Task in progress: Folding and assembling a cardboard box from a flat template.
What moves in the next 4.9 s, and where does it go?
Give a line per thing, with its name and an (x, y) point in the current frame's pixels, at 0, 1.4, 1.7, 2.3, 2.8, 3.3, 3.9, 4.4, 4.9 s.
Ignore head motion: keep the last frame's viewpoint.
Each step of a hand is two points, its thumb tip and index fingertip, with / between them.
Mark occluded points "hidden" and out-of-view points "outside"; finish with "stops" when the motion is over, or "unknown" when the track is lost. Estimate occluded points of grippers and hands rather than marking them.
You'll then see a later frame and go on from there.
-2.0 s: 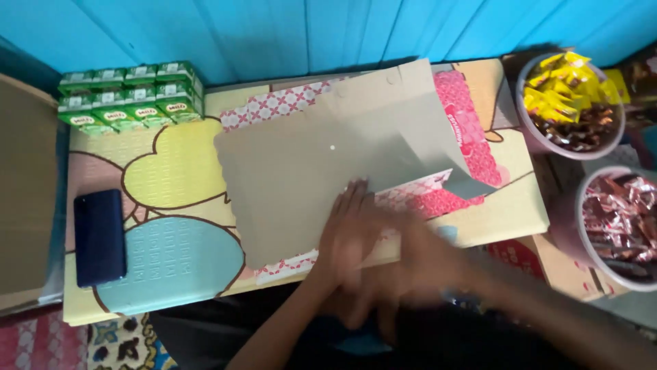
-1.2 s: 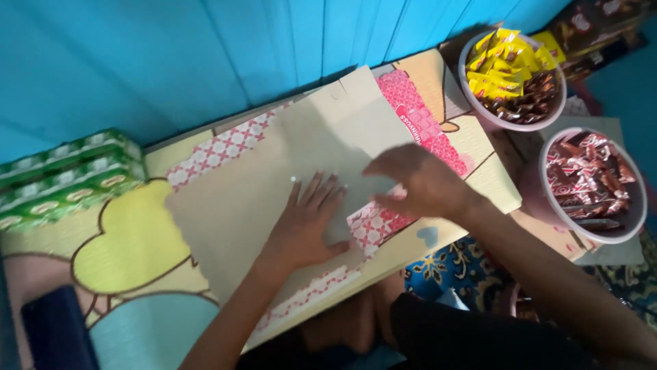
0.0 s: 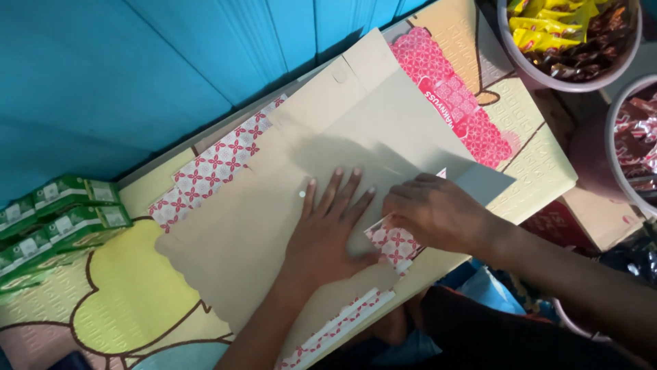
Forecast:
left hand: (381, 262)/(374, 192) (382, 245)/(373, 194) stops
right hand: (392, 222)/(386, 213) (397, 228)/(404, 182) (401, 223)/(410, 173) (419, 213)/(420, 162) (430, 209)/(435, 164) (422, 216)/(425, 165) (417, 220)/(410, 169) (406, 223)/(400, 177) (396, 238)/(391, 185)

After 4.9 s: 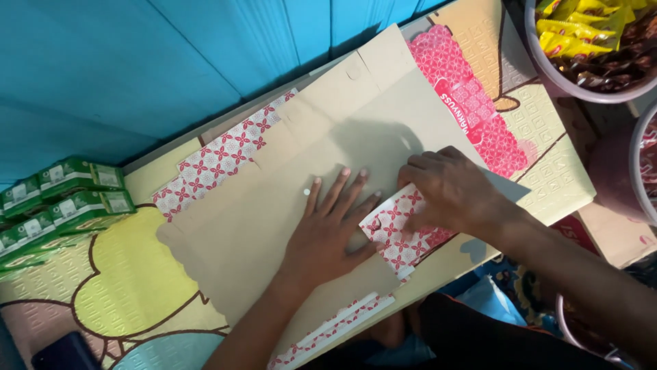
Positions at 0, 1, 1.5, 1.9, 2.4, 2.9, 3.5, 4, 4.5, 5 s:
left hand: (384, 247)/(379, 196) (376, 238)/(377, 200) (369, 232)/(373, 194) (364, 230)/(372, 192) (366, 230)/(373, 192) (384, 262)/(376, 196) (377, 242)/(373, 199) stops
right hand: (400, 238)/(400, 183) (381, 253)/(384, 196) (424, 285)/(417, 244) (395, 265)/(394, 209) (432, 302)/(430, 260) (415, 286)/(409, 231) (456, 236)/(464, 202) (467, 217)/(471, 193) (479, 194)/(479, 191) (436, 230)/(432, 219)

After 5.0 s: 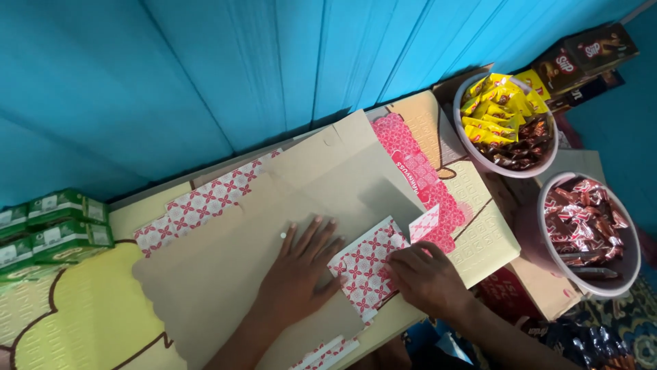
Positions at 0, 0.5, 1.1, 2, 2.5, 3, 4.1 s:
right hand: (393, 273)/(390, 262) (378, 282)/(377, 277) (368, 299)/(361, 291) (361, 307)/(353, 299) (364, 301)/(359, 296) (371, 291)/(365, 285) (386, 282)/(380, 268)

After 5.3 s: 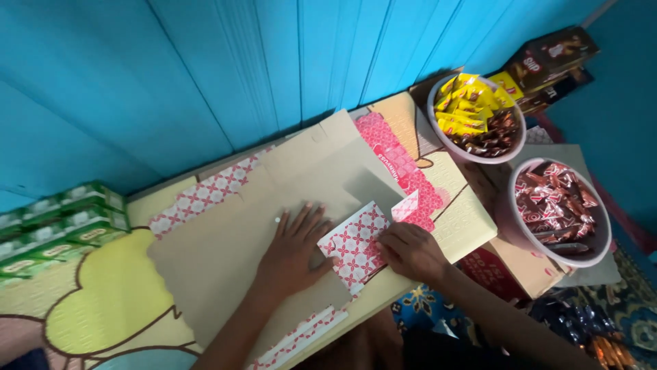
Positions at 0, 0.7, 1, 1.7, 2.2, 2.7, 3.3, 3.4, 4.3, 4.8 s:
flat cardboard box template with red-patterned flaps: (287, 232) (280, 241) (273, 252) (276, 255) (282, 266) (296, 281) (342, 236) (353, 234) (342, 237) (353, 255)
left hand: (338, 262)/(331, 224) (326, 261)/(322, 233) (328, 282)/(326, 259) (294, 288)/(289, 254) (316, 311)/(287, 273) (326, 335)/(296, 294) (298, 302)/(280, 260) (301, 304)/(285, 261) (335, 346)/(322, 295) (311, 318)/(309, 283)
right hand: (379, 244)/(381, 241) (379, 246)/(374, 237) (369, 242)/(359, 233) (362, 230)/(371, 255) (368, 227)/(373, 252) (377, 228)/(384, 234) (405, 162)/(398, 146) (409, 152)/(404, 138) (325, 152)/(301, 139) (326, 183)/(312, 177)

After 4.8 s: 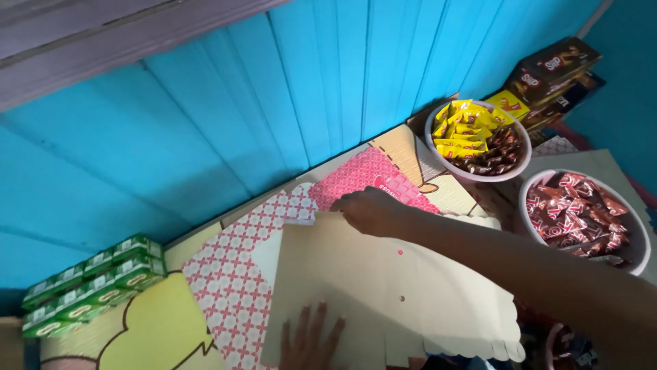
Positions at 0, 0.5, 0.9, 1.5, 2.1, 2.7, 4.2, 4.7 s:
left hand: (348, 353)/(342, 316) (330, 342)/(320, 299) (362, 307)/(347, 265) (358, 260)/(340, 235) (358, 257)/(344, 234) (359, 259)/(350, 242) (360, 259)/(350, 241) (357, 260)/(346, 239)
right hand: (348, 215)/(335, 211) (367, 216)/(355, 208) (374, 219)/(364, 206) (360, 221)/(351, 208) (354, 248)/(346, 233) (372, 239)/(356, 231) (383, 236)/(370, 229) (385, 237)/(375, 232)

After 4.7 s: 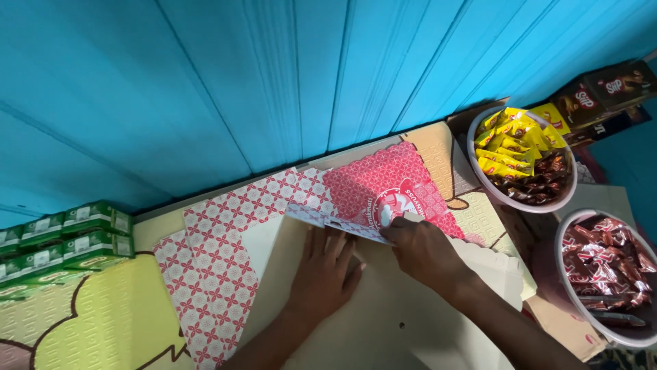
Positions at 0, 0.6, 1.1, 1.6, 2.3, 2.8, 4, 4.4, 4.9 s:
right hand: (396, 245)/(385, 238) (377, 252)/(367, 237) (361, 248)/(346, 228) (354, 250)/(332, 228) (363, 246)/(352, 229) (372, 246)/(359, 234) (392, 251)/(376, 235) (384, 256)/(375, 234) (364, 256)/(358, 235)

